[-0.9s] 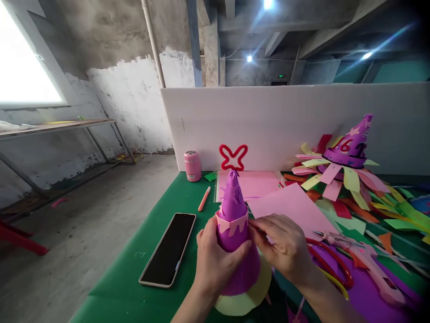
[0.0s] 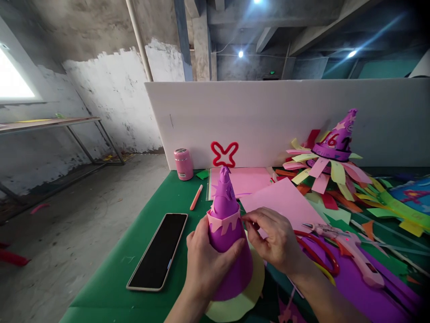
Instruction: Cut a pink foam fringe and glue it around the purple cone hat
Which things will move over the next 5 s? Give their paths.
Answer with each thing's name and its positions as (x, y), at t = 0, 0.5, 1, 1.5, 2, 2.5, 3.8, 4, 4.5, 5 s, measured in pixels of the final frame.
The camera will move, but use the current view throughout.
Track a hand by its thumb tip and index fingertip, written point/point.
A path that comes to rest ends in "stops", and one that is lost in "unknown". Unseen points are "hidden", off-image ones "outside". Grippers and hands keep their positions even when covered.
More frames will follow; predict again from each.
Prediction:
left hand: (237, 238)/(220, 218) (240, 237)/(220, 219) (242, 235)/(225, 222) (245, 239)/(232, 221) (247, 238)/(233, 222) (248, 239)/(233, 224) (250, 242)/(234, 223) (250, 241)/(234, 224) stops
right hand: (248, 223)/(242, 224) (249, 218)/(244, 224) (245, 223)/(242, 221) (247, 223)/(242, 222) (247, 222)/(244, 222) (248, 222)/(244, 223) (253, 219)/(249, 223) (255, 215)/(250, 220) (248, 225)/(241, 223) (249, 223)/(241, 222)

